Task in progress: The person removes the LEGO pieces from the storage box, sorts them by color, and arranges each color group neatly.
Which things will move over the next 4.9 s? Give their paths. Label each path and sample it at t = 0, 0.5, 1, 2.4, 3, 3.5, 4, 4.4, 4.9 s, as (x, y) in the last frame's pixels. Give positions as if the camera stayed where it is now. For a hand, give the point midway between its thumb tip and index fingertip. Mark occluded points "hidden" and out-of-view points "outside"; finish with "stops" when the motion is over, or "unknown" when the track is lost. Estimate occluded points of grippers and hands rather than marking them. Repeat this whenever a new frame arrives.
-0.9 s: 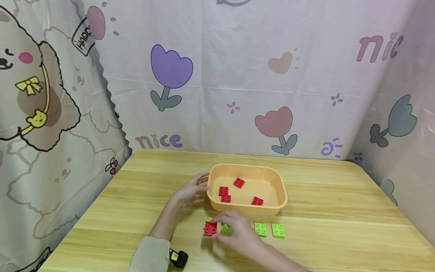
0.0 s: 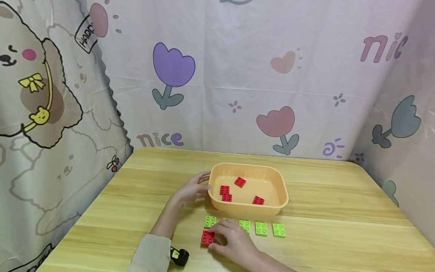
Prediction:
right hand: (203, 242) (201, 246) (202, 246) (223, 197) (223, 197) (223, 200) (225, 199) (226, 198) (226, 194)

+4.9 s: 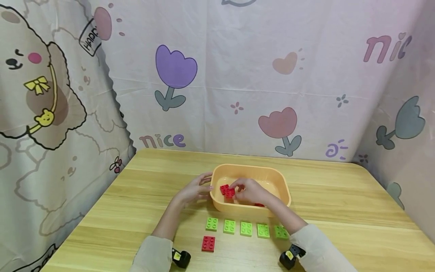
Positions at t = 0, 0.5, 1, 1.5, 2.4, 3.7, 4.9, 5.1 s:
red LEGO brick: (230, 193) (230, 189) (231, 193) (232, 205) (228, 229) (228, 244) stops
right hand: (228, 195) (227, 192) (229, 196) (229, 208) (226, 234) (224, 249) stops

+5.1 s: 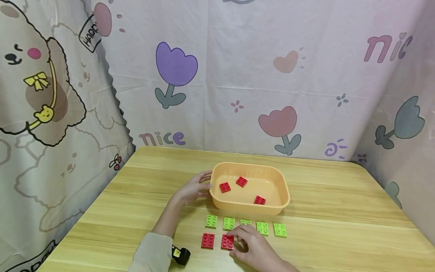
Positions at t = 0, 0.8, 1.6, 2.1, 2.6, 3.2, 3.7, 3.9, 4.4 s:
right hand: (222, 248) (227, 238) (227, 199) (222, 188) (221, 188) (222, 189) (222, 190) (223, 189) (226, 188)

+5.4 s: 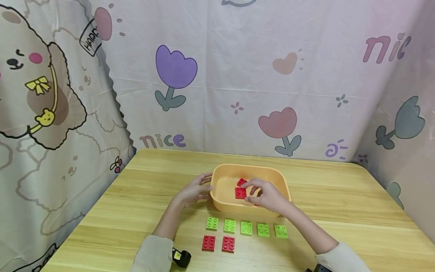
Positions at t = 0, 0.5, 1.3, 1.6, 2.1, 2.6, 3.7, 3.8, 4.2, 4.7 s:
red LEGO brick: (241, 193) (245, 205) (250, 221) (250, 228) (248, 239) (248, 244) stops
right hand: (239, 196) (243, 209) (249, 225) (248, 231) (246, 243) (246, 249) (244, 252) stops

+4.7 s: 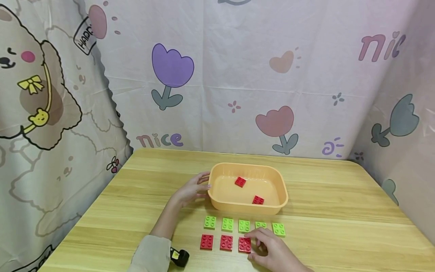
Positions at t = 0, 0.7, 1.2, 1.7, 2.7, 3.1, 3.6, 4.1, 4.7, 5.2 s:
red LEGO brick: (240, 182) (240, 182) (240, 182) (240, 182) (239, 182) (240, 182) (240, 183) (240, 179) (246, 180) (249, 186)
right hand: (241, 250) (248, 233) (243, 201) (237, 184) (238, 182) (236, 186) (237, 186) (238, 182) (244, 183) (247, 189)

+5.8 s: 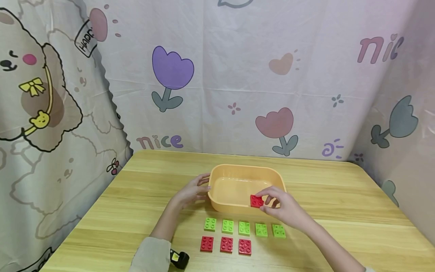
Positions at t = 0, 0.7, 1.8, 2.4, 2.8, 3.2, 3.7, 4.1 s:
red LEGO brick: (256, 201) (263, 220) (266, 239) (265, 243) (263, 246) stops
right hand: (254, 204) (262, 223) (264, 243) (263, 248) (263, 251) stops

